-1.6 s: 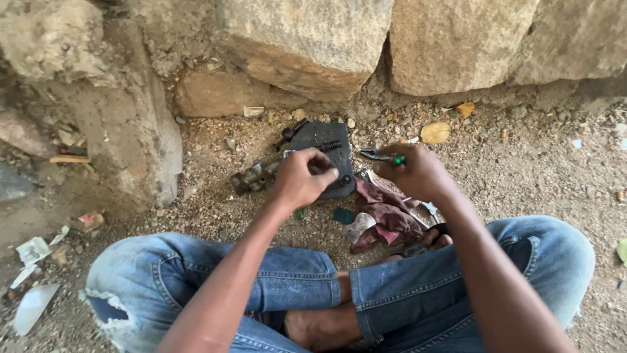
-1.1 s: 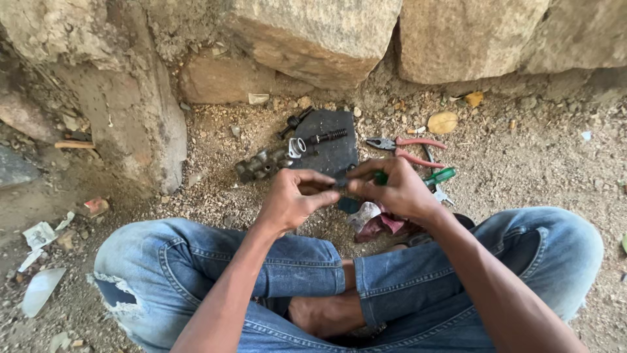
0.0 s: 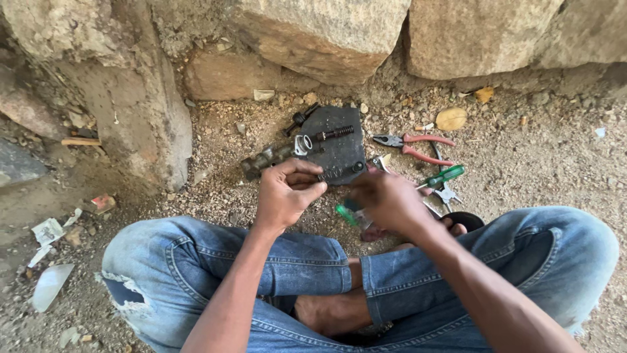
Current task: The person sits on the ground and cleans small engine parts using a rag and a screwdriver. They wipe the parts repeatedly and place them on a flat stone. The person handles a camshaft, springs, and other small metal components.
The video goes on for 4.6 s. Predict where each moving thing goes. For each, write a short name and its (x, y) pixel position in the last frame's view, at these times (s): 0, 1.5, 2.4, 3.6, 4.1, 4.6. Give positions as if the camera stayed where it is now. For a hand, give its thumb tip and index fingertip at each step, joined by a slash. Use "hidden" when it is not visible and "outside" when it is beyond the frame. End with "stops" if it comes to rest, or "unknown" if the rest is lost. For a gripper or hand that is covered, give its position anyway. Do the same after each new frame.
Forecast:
maroon rag: (372, 227) (372, 216) (353, 212) (361, 202) (347, 184) (349, 207)
small metal coil spring: (331, 175) (353, 198) (336, 170) (351, 199) (346, 190) (341, 181)
small green-handled screwdriver: (346, 213) hidden (316, 221) stops
left hand: (324, 185)/(321, 172) (358, 209)/(360, 194) (327, 183)/(325, 171) (355, 213)/(354, 199) (372, 233)/(370, 221) (335, 180)/(334, 172)
right hand: (360, 196)/(356, 190) (376, 181)/(375, 172) (383, 216)/(376, 210) (365, 192)/(363, 185) (362, 188)/(362, 180) (366, 214)/(358, 206)

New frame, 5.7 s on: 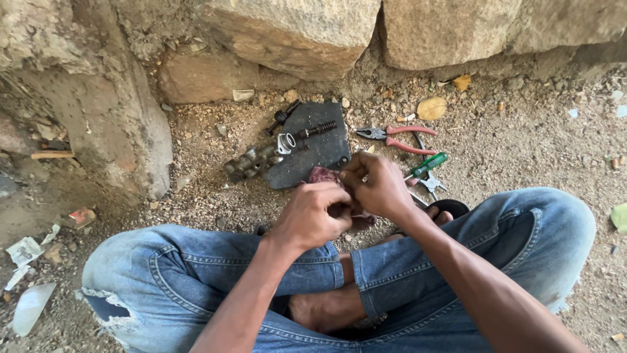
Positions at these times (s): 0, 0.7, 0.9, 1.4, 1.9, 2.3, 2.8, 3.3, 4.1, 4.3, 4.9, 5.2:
maroon rag: (331, 181) (340, 202) (347, 206) (348, 211) (355, 208) (343, 203) (347, 197) (336, 200) (352, 208) (363, 215) (357, 217) (354, 219)
small metal coil spring: hidden (290, 171) (289, 165) (299, 170) (309, 175) (316, 179) (314, 179) (311, 179) hidden hidden (309, 180) (326, 195)
left hand: (348, 215)/(349, 203) (295, 180)/(298, 170) (296, 173)/(297, 160) (337, 206)/(339, 194) (340, 221)/(348, 215) (314, 186)/(315, 175) (353, 230)/(357, 225) (308, 187)/(312, 180) (342, 213)/(345, 207) (348, 229)/(353, 226) (308, 185)/(306, 178) (328, 200)/(324, 198)
right hand: (346, 177)/(347, 173) (363, 170)/(361, 169) (361, 190)/(359, 186) (342, 172)/(341, 166) (349, 171)/(345, 166) (354, 193)/(351, 191) (349, 176)/(348, 167) (369, 192)/(357, 189) (349, 178)/(347, 171) (353, 169)/(346, 164) (355, 203)/(345, 195) (343, 187)/(335, 172)

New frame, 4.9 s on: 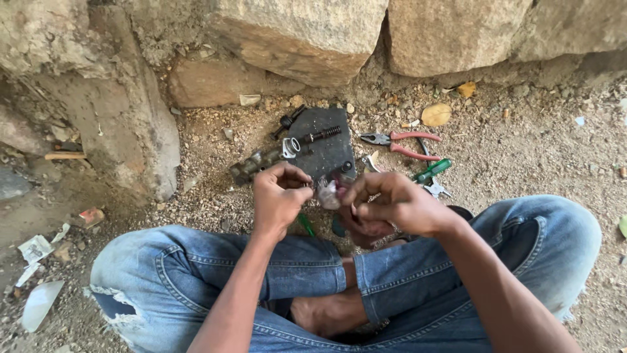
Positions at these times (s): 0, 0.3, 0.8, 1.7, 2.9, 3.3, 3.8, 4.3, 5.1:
maroon rag: (361, 222) (358, 224) (364, 218) (358, 228) (348, 218) (360, 229) (355, 217) (358, 220) (345, 225)
small metal coil spring: (313, 184) (330, 200) (332, 197) (336, 191) (336, 186) (334, 186) stops
left hand: (312, 190)/(310, 182) (332, 204)/(328, 203) (344, 227)/(347, 229) (344, 201)/(343, 181) (332, 187)/(330, 182) (350, 218)/(359, 210) (329, 188)/(333, 180) (330, 192)/(331, 185) (323, 189)/(325, 184)
right hand: (359, 208)/(349, 200) (347, 192)/(339, 176) (360, 172)/(355, 159) (348, 178)/(340, 161) (353, 184)/(346, 165) (358, 173)/(353, 154) (359, 184)/(356, 166) (350, 186)/(349, 157) (337, 202)/(338, 165)

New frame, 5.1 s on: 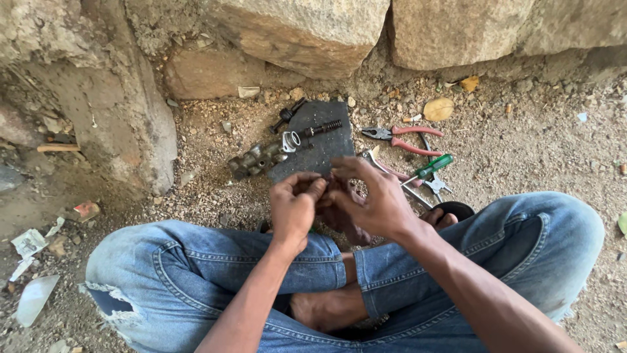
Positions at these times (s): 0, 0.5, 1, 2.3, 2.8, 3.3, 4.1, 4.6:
maroon rag: (345, 220) (349, 214) (350, 216) (355, 213) (352, 217) (357, 216) (351, 209) (365, 201)
small metal coil spring: (330, 182) (327, 183) (324, 189) (331, 185) (331, 186) (332, 186) (333, 186) (318, 178)
left hand: (322, 183)/(324, 179) (326, 186)/(327, 182) (329, 192)/(330, 185) (331, 192)/(332, 183) (339, 190)/(338, 183) (331, 187)/(331, 179) (324, 178)/(326, 171) (312, 167)/(316, 173)
right hand: (337, 197)/(338, 159) (343, 190)/(338, 186) (345, 192)/(343, 184) (349, 170)/(339, 171) (349, 183)/(348, 178) (344, 184)/(341, 161) (349, 185)/(346, 175) (356, 174)/(355, 156)

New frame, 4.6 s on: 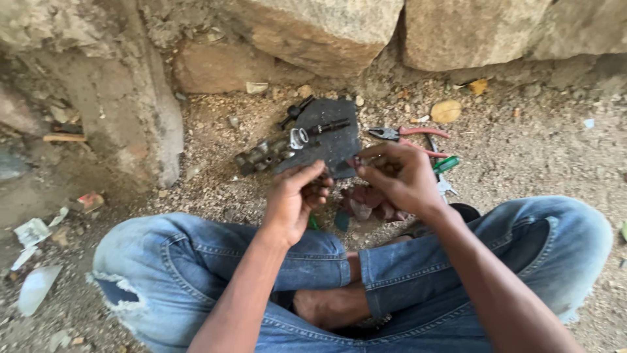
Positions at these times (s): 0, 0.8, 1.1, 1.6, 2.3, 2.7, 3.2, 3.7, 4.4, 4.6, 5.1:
maroon rag: (370, 201) (364, 204) (359, 215) (358, 208) (368, 214) (374, 202) (367, 212) (370, 207) (356, 215) stops
small metal coil spring: (324, 176) (354, 159) (345, 175) (348, 179) (351, 185) (342, 187) (343, 190) (345, 192) (336, 189) stops
left hand: (319, 164)/(323, 171) (350, 186)/(344, 176) (339, 171)/(342, 162) (348, 189)/(354, 181) (349, 208)/(355, 197) (340, 196)/(344, 184) (339, 199)/(344, 184) (340, 193)/(344, 188) (340, 192)/(355, 191) (335, 191)/(350, 191) (340, 185)/(348, 192)
right hand: (363, 173)/(362, 156) (362, 160)/(360, 150) (343, 191)/(346, 178) (354, 175)/(352, 163) (355, 174)/(355, 153) (367, 164)/(362, 153) (357, 182)/(347, 171) (379, 170)/(375, 156) (356, 197)/(344, 187) (362, 200)/(347, 190) (353, 183)/(351, 181)

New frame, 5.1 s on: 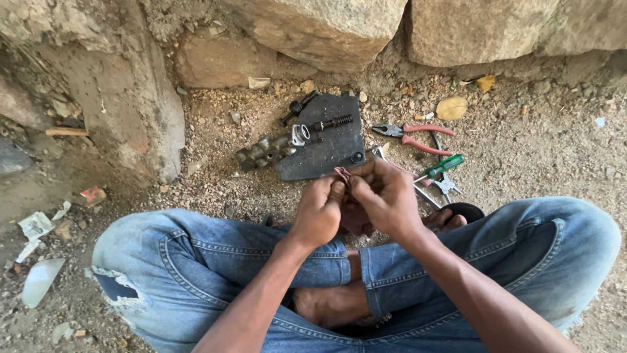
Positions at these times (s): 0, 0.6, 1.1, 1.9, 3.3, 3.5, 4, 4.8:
maroon rag: (354, 216) (374, 200) (366, 212) (358, 217) (367, 201) (365, 203) (364, 212) (355, 213)
small metal coil spring: (338, 183) (339, 179) (340, 193) (339, 184) (339, 175) (337, 176) (329, 175) (318, 174)
left hand: (342, 183)/(350, 190) (333, 174)/(350, 185) (333, 182)/(345, 188) (340, 186)/(353, 198) (344, 179)/(342, 168) (340, 183)/(340, 168) (350, 195)/(355, 182) (350, 188)/(340, 177)
right hand: (355, 180)/(353, 179) (383, 163)/(376, 158) (358, 179)/(347, 182) (348, 183)/(345, 188) (370, 162)/(365, 160) (362, 166)/(356, 160) (360, 169)/(357, 166) (352, 176)/(344, 166)

